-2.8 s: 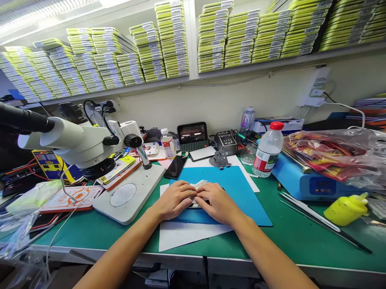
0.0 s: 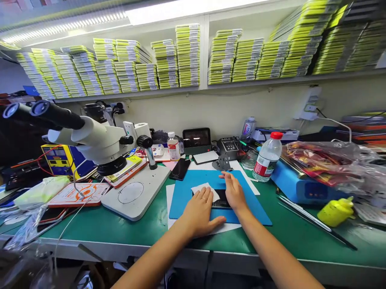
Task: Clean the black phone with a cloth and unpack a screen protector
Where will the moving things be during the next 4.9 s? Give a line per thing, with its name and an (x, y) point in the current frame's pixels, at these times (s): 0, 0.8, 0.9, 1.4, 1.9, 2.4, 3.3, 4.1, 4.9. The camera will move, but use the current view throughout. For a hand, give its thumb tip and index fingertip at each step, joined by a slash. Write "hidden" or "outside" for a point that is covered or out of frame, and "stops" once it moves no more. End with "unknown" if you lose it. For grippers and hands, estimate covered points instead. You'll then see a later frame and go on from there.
black smartphone: (216, 199) (216, 199) (216, 199) (216, 199) (216, 199) (216, 199) (216, 199) (216, 199) (204, 201)
white cleaning cloth: (206, 193) (218, 194) (217, 196) (209, 193) (197, 196) (218, 199) (211, 199) (192, 198) (184, 195)
left hand: (226, 221)/(213, 192) (238, 221)/(231, 194) (232, 219)/(226, 194) (221, 213)/(217, 191) (204, 219)/(204, 195) (226, 225)/(226, 200) (227, 222)/(219, 199) (209, 217)/(204, 198) (187, 197)/(190, 200)
right hand: (227, 173)/(219, 174) (229, 174)/(226, 170) (230, 174)/(228, 170) (227, 173)/(225, 172) (221, 179)/(221, 181) (224, 180)/(222, 183) (222, 178)/(219, 180) (227, 173)/(221, 178) (206, 193)/(205, 184)

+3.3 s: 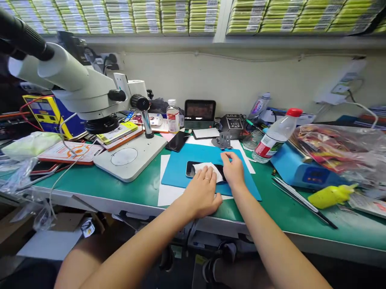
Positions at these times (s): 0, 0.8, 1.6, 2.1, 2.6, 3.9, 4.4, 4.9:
black smartphone: (205, 171) (205, 171) (200, 172) (212, 158) (205, 148) (200, 148) (202, 147) (203, 149)
white cleaning cloth: (208, 171) (191, 169) (181, 165) (175, 160) stops
left hand: (221, 194)/(216, 173) (203, 187)/(200, 171) (184, 167)/(186, 171) (201, 168)/(199, 151) (207, 166)/(208, 148) (202, 170)/(205, 150) (206, 171)/(208, 150) (207, 173)/(210, 152)
right hand: (222, 154)/(219, 156) (229, 149)/(221, 155) (203, 166)/(203, 158) (208, 169)/(205, 151) (207, 165)/(205, 146) (195, 156)/(200, 147) (199, 153)/(201, 148) (202, 153)/(204, 150)

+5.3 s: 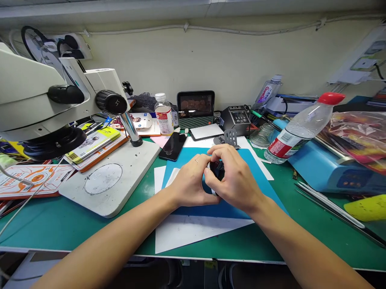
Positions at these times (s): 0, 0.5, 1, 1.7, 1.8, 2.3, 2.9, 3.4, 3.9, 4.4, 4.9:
black smartphone: (217, 172) (217, 171) (217, 173) (216, 174) (216, 175) (216, 174) (216, 176) (215, 177) (216, 180) (212, 182) (210, 181)
left hand: (216, 192)/(218, 166) (216, 193)/(220, 163) (216, 193)/(219, 166) (217, 193)/(219, 166) (218, 194)/(219, 166) (218, 194)/(219, 165) (218, 194)/(221, 163) (218, 194)/(221, 162) (220, 196)/(222, 163) (220, 196)/(222, 162) (221, 199)/(221, 166)
right hand: (210, 168)/(214, 164) (209, 168)/(214, 165) (210, 169)/(214, 165) (210, 169)/(215, 165) (210, 170)/(215, 165) (209, 169)/(215, 165) (209, 169)/(217, 165) (208, 168)/(217, 166) (208, 169)/(218, 167) (207, 168)/(215, 164) (216, 168)/(211, 152)

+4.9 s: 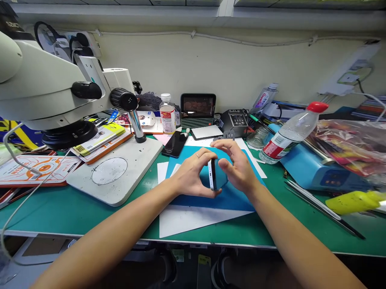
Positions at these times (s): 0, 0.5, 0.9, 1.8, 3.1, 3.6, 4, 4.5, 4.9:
black smartphone: (213, 174) (209, 167) (215, 170) (218, 190) stops
white cleaning cloth: (176, 170) (176, 170) (176, 170) (176, 170) (176, 170) (176, 170) (175, 175) (186, 177) (188, 182)
left hand: (221, 191)/(222, 161) (217, 185)/(212, 158) (219, 183)/(212, 160) (206, 205)/(203, 177) (215, 161)/(214, 157) (193, 152)/(191, 153) (181, 170)/(179, 172) (194, 178)/(193, 178) (201, 211)/(200, 186)
right hand: (219, 162)/(214, 149) (215, 188)/(211, 161) (222, 181)/(222, 157) (231, 168)/(224, 164) (254, 152)/(237, 153) (254, 146)/(240, 153) (250, 145)/(238, 152) (242, 152)/(237, 153) (241, 152)/(236, 153)

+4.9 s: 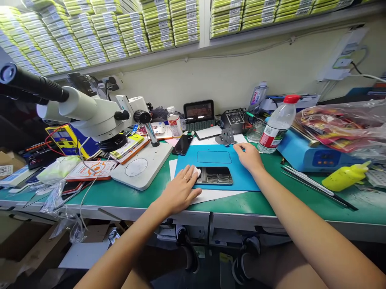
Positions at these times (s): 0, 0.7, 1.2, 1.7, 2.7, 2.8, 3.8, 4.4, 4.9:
white cleaning cloth: (193, 173) (191, 156) (198, 173) (200, 180) (205, 176) (200, 175) (219, 176) stops
left hand: (200, 189)/(200, 173) (185, 151)/(185, 154) (200, 180)/(200, 172) (208, 191)/(202, 171) (222, 194)/(209, 171) (217, 189)/(204, 169) (229, 190)/(221, 171) (234, 190)/(221, 171) (240, 188)/(223, 168)

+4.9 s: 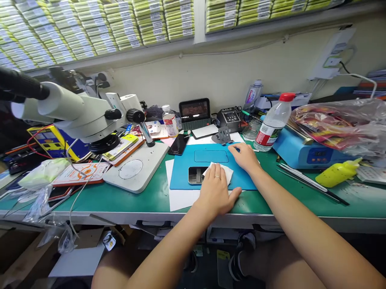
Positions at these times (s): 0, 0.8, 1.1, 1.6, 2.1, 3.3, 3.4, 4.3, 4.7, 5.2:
white cleaning cloth: (220, 173) (193, 181) (214, 177) (214, 176) (224, 171) (193, 184) (192, 184) (209, 171) (223, 170) (214, 183)
left hand: (238, 187)/(221, 167) (192, 186)/(197, 176) (216, 187)/(217, 175) (217, 186)/(217, 176) (229, 178)/(226, 169) (184, 194)/(194, 182) (187, 192)/(194, 180) (212, 178)/(210, 168) (231, 180)/(226, 168) (214, 198)/(217, 182)
right hand: (230, 146)/(227, 148) (223, 182)/(220, 162) (224, 182)/(221, 160) (225, 182)/(222, 158) (226, 182)/(223, 158) (224, 182)/(221, 161) stops

